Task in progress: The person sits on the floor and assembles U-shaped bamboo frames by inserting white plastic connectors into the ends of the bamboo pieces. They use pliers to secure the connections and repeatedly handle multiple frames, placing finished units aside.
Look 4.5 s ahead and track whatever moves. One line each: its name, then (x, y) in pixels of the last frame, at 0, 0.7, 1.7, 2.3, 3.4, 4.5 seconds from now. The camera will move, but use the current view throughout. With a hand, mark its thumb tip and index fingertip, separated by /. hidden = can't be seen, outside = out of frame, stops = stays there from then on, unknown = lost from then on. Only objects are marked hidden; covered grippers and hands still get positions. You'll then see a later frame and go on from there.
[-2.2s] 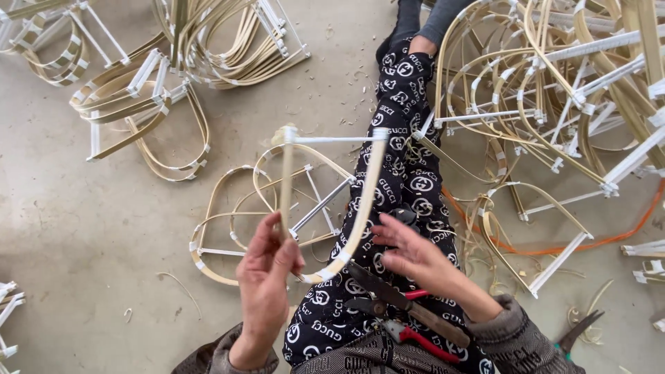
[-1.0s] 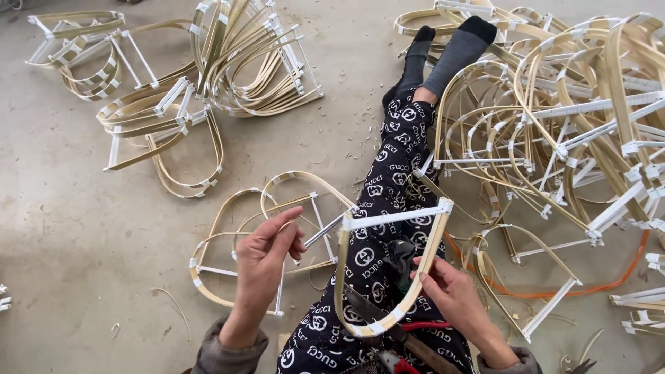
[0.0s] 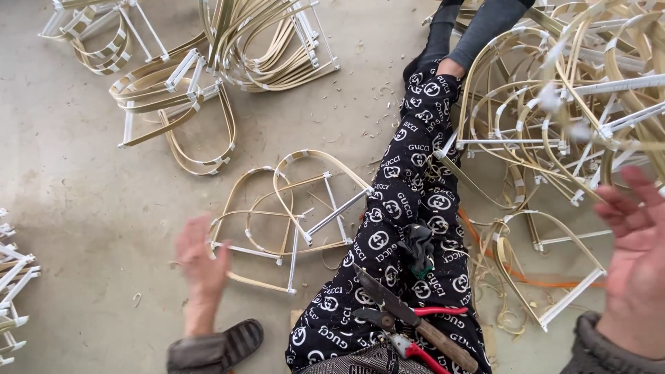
U-shaped bamboo frame with white crossbar: (603, 78) (449, 118) stops
U-shaped bamboo frame with white crossbar: (319, 194) (354, 213) (356, 242) (301, 267) (353, 308) (406, 313)
knife with dark blade and wooden handle: (416, 320) (416, 320) (416, 320) (410, 314) (424, 333) (466, 329)
left hand: (229, 245)/(208, 216) (316, 265)/(323, 242) (300, 202)/(295, 177) (310, 201)/(320, 188) (332, 234)/(337, 209) (369, 304)/(387, 299)
right hand: (644, 208)/(629, 185) (432, 246)/(430, 213) (409, 287)/(408, 268) (410, 339)/(405, 307) (404, 321)/(395, 297) (431, 276)/(423, 267)

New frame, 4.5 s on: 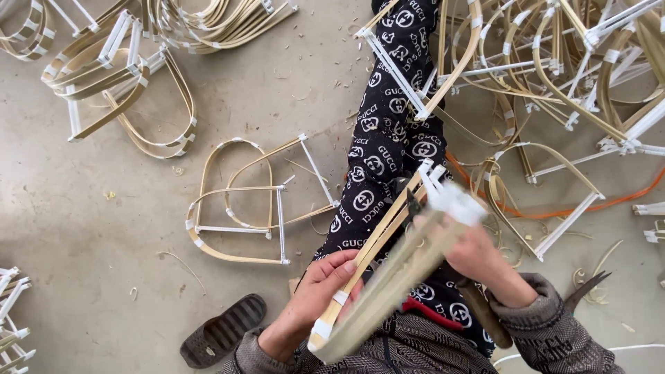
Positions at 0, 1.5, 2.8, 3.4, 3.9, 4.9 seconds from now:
U-shaped bamboo frame with white crossbar: (395, 265) (441, 314) (417, 331) (453, 311) (403, 334) (411, 333)
knife with dark blade and wooden handle: (457, 272) (405, 324) (424, 315) (398, 328) (418, 323) (401, 334)
left hand: (355, 263)/(374, 253) (348, 292)/(365, 295) (329, 331)/(346, 329) (363, 307)/(383, 299) (320, 337)/(340, 316) (348, 313)/(367, 316)
right hand: (418, 224)/(409, 215) (384, 302)/(376, 271) (416, 287)/(404, 263) (391, 309)/(386, 274) (411, 294)/(399, 272) (394, 309)/(390, 309)

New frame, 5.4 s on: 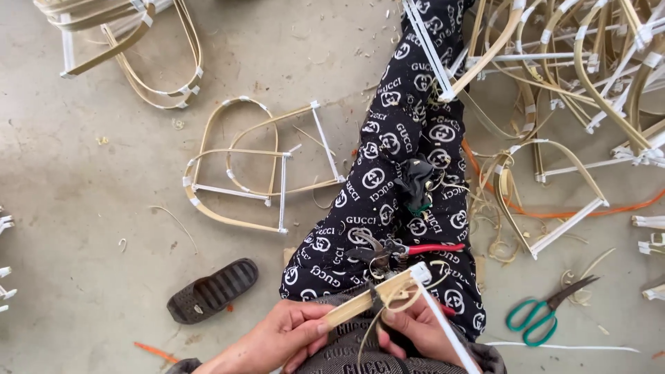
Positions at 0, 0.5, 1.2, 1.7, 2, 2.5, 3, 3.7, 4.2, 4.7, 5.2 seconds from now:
U-shaped bamboo frame with white crossbar: (390, 343) (366, 344) (365, 346) (350, 294) (328, 245) (270, 209) (194, 169) (327, 200) (376, 227) (386, 235) (410, 288)
knife with dark blade and wooden handle: (397, 338) (408, 333) (404, 333) (437, 293) (446, 243) (449, 207) (434, 257) (469, 259) (445, 291) (411, 340) (387, 332)
left hand: (329, 328)/(350, 325) (308, 333)/(327, 325) (301, 343)/(323, 333) (320, 288)/(336, 283) (328, 267)/(347, 265) (318, 259)/(339, 255) (247, 187)/(241, 175) (326, 235)/(351, 236) (344, 243)/(354, 224) (348, 235)/(369, 229) (341, 260)/(360, 261)
right hand: (387, 315)/(378, 312) (391, 307)/(382, 288) (392, 310)/(379, 291) (394, 283)/(396, 250) (399, 236)/(389, 198) (394, 192)/(373, 166) (381, 205)/(386, 166) (451, 193)/(419, 176) (429, 265)/(412, 260) (380, 294)/(370, 253) (360, 307)/(353, 261)

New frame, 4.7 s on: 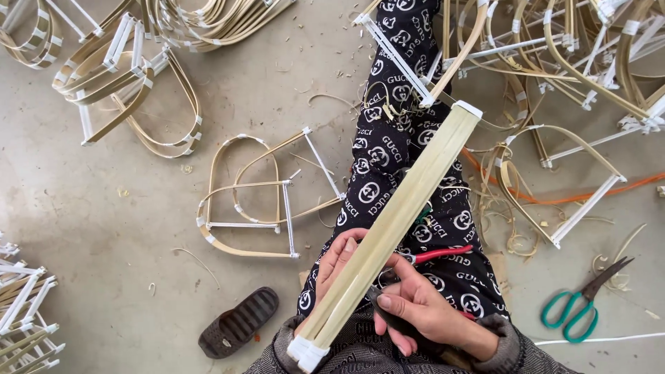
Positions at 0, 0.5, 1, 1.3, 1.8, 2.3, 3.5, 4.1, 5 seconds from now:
U-shaped bamboo frame with white crossbar: (384, 237) (414, 286) (490, 297) (466, 299) (492, 304) (475, 294) (439, 314) (439, 312) (368, 300)
knife with dark blade and wooden handle: (421, 338) (398, 334) (416, 324) (422, 319) (408, 338) (411, 331) (419, 329) (415, 328) (415, 310)
left hand: (347, 242)/(367, 233) (344, 267)/(363, 266) (358, 250)/(377, 248) (346, 271)/(364, 273) (358, 267)/(378, 271) (349, 270)/(368, 275) (329, 305)/(347, 307) (332, 297)/(350, 300) (356, 292)/(373, 273)
right hand: (384, 295)/(372, 256) (369, 311)/(359, 267) (387, 301)/(373, 262) (400, 292)/(388, 263) (384, 313)/(375, 264) (386, 307)/(374, 264) (399, 289)/(389, 277) (387, 305)/(375, 288) (382, 291)/(384, 259)

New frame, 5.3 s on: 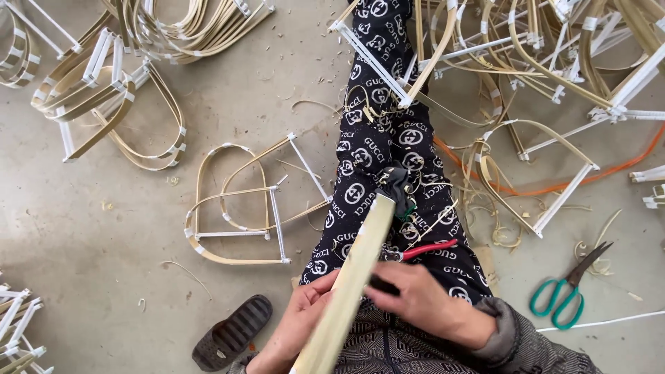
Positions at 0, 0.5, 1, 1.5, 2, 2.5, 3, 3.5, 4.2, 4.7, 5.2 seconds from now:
U-shaped bamboo frame with white crossbar: (341, 296) (342, 292) (257, 254) (326, 267) (347, 197) hidden hidden hidden hidden hidden hidden
U-shaped bamboo frame with white crossbar: (235, 226) (235, 226) (235, 226) (235, 226) (235, 226) (239, 231) (250, 248) (278, 272) (325, 192) (338, 212) (335, 218)
knife with dark blade and wooden handle: (400, 293) (405, 283) (421, 246) (418, 266) (418, 266) (418, 266) (418, 266) (408, 259) stops
left hand: (337, 293)/(351, 273) (336, 290)/(349, 268) (311, 271)/(330, 260) (339, 302)/(359, 296) (272, 259)/(314, 239) (262, 221)/(259, 188) (195, 206)/(197, 191) (272, 201)/(286, 186) (251, 205)/(239, 178) (310, 261)/(275, 201) (297, 265)/(270, 204)
right hand: (372, 291)/(365, 256) (376, 282)/(370, 243) (374, 236)/(374, 189) (361, 200)/(352, 178) (399, 192)/(388, 188) (503, 158)/(486, 148) (395, 243)/(383, 225) (392, 271)/(381, 241) (388, 263)/(377, 221) (388, 241)/(369, 229) (391, 241)/(372, 239)

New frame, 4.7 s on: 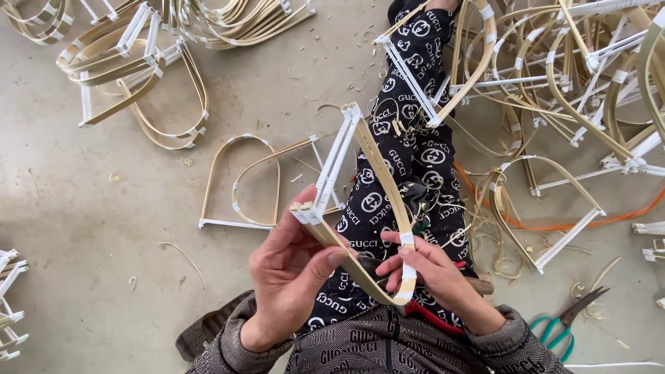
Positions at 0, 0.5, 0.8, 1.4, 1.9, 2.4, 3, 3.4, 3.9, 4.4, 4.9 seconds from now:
U-shaped bamboo frame with white crossbar: (359, 213) (355, 219) (358, 243) (384, 255) (352, 234) (374, 243) (407, 283) (380, 312) (401, 286) (383, 311) (329, 304)
knife with dark blade and wooden handle: (424, 275) (424, 275) (424, 275) (424, 275) (426, 270) (446, 282) (403, 323) (397, 328) (397, 318) (396, 327) (419, 301)
left hand: (339, 253)/(311, 189) (325, 255)/(304, 192) (340, 274)/(334, 206) (369, 273)/(377, 254) (343, 271)/(352, 263) (349, 265)/(362, 261) (360, 279)/(375, 273) (337, 315)/(351, 305) (354, 287)/(366, 279) (336, 308)/(348, 295) (302, 331)/(311, 320)
right hand: (404, 249)/(384, 235) (407, 250)/(386, 245) (388, 253)/(379, 240) (386, 235)/(381, 225) (400, 271)/(400, 256) (413, 269)/(401, 231) (382, 298)/(374, 267) (382, 304)/(370, 283) (380, 295)/(372, 273) (377, 301)/(363, 280) (406, 276)/(395, 250)

